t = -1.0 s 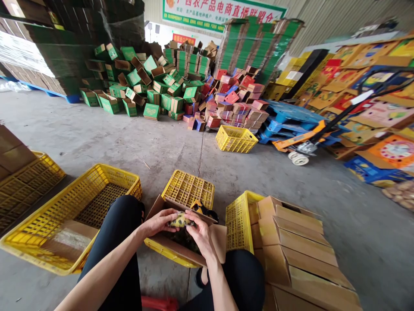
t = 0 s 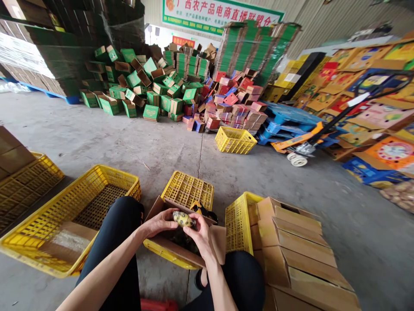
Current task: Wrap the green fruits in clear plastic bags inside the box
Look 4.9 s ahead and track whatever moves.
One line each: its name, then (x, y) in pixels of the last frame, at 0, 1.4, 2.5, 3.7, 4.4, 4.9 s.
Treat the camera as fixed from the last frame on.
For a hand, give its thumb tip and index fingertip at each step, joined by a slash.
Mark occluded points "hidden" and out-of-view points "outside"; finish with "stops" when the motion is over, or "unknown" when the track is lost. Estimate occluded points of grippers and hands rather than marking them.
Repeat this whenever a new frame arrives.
left hand: (177, 223)/(181, 211) (177, 218)/(177, 216) (176, 215)/(177, 215) (177, 224)/(178, 215) (177, 217)/(179, 212) (176, 224)/(177, 213)
right hand: (184, 227)/(189, 217) (191, 218)/(190, 219) (189, 221)/(189, 214) (186, 224)/(185, 215) (185, 231)/(187, 218) (183, 227)/(187, 212)

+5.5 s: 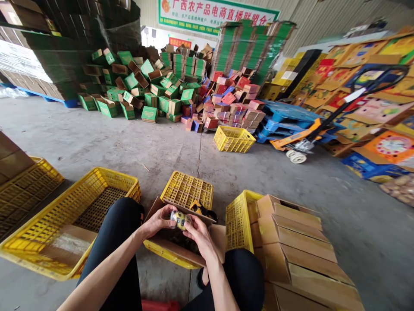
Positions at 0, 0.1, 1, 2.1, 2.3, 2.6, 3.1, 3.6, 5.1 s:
left hand: (176, 223)/(176, 212) (176, 223)/(177, 210) (176, 215)/(179, 216) (175, 221)/(177, 213) (174, 220)/(176, 212) (174, 217)/(176, 211) (176, 214)/(181, 218) (176, 221)/(177, 215) (174, 214)/(179, 206)
right hand: (185, 222)/(186, 215) (185, 222)/(187, 215) (182, 230)/(183, 219) (183, 226)/(187, 218) (184, 223)/(186, 222) (183, 223)/(183, 218) (184, 221)/(183, 221) (189, 217)/(187, 220) (190, 216)/(188, 214)

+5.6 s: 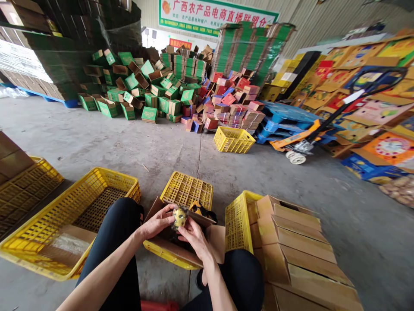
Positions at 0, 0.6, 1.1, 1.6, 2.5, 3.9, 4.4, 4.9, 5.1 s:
left hand: (173, 219)/(177, 208) (175, 214)/(177, 212) (172, 209)/(171, 211) (172, 212)/(176, 207) (175, 224)/(177, 211) (175, 226)/(177, 202) (175, 221)/(178, 212) (175, 224)/(178, 213) (176, 227)/(178, 215)
right hand: (179, 226)/(179, 215) (181, 228)/(183, 217) (188, 218)/(184, 211) (187, 219)/(187, 212) (184, 224)/(183, 215) (186, 222)/(185, 216) (183, 227)/(186, 216) stops

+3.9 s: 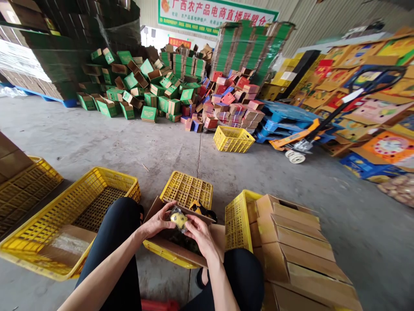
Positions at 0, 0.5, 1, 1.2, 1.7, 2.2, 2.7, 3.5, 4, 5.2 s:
yellow spotted fruit in clear plastic bag: (179, 220) (180, 217) (177, 219) (177, 221) (177, 222) (182, 219) (179, 220) (174, 218) (168, 216) hidden
left hand: (175, 225)/(177, 201) (175, 221)/(178, 212) (175, 224)/(178, 212) (176, 226)/(178, 215) (178, 229)/(179, 217) (174, 211)/(179, 211) (175, 218)/(175, 213) (176, 218)/(176, 213) (171, 217)/(170, 206) (175, 220)/(178, 214)
right hand: (186, 221)/(185, 216) (183, 226)/(186, 216) (181, 226)/(184, 210) (182, 224)/(183, 211) (183, 223)/(182, 219) (191, 219)/(194, 220) (188, 224)/(186, 213) (182, 220)/(183, 213) (180, 234)/(174, 232) (197, 217)/(196, 217)

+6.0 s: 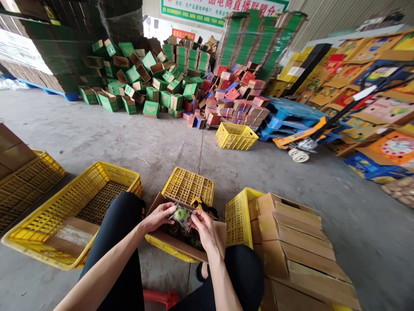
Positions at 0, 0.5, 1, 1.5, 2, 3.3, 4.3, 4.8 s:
left hand: (176, 207)/(178, 211) (174, 200)/(178, 210) (173, 199)/(178, 211) (177, 210)/(176, 210) (176, 215)/(180, 205) stops
right hand: (192, 213)/(192, 214) (193, 213)/(194, 214) (191, 219)/(190, 221) (192, 217)/(191, 219) (198, 211)/(196, 204) (190, 218)/(193, 205) (185, 221)/(187, 208) (185, 220)/(186, 208)

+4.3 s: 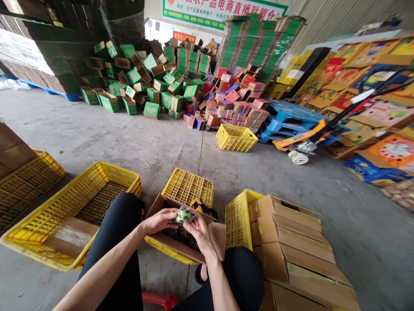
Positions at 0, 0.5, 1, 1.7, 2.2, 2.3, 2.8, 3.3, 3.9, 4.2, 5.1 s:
left hand: (176, 214)/(182, 213) (177, 215)/(182, 212) (180, 220)/(179, 212) (175, 205)/(180, 209) (175, 210)/(176, 208) (175, 212)/(176, 208) (175, 216)/(176, 209) (177, 223)/(179, 209) (178, 224)/(183, 209) (179, 222)/(182, 213) (176, 214)/(183, 211)
right hand: (185, 222)/(187, 209) (184, 222)/(186, 210) (184, 221)/(187, 212) (186, 222)/(189, 210) (192, 217)/(193, 203) (192, 214)/(190, 206) (189, 218)/(188, 209) (183, 225)/(186, 209) (185, 225)/(185, 209) (184, 224)/(187, 210) (181, 226)/(183, 209)

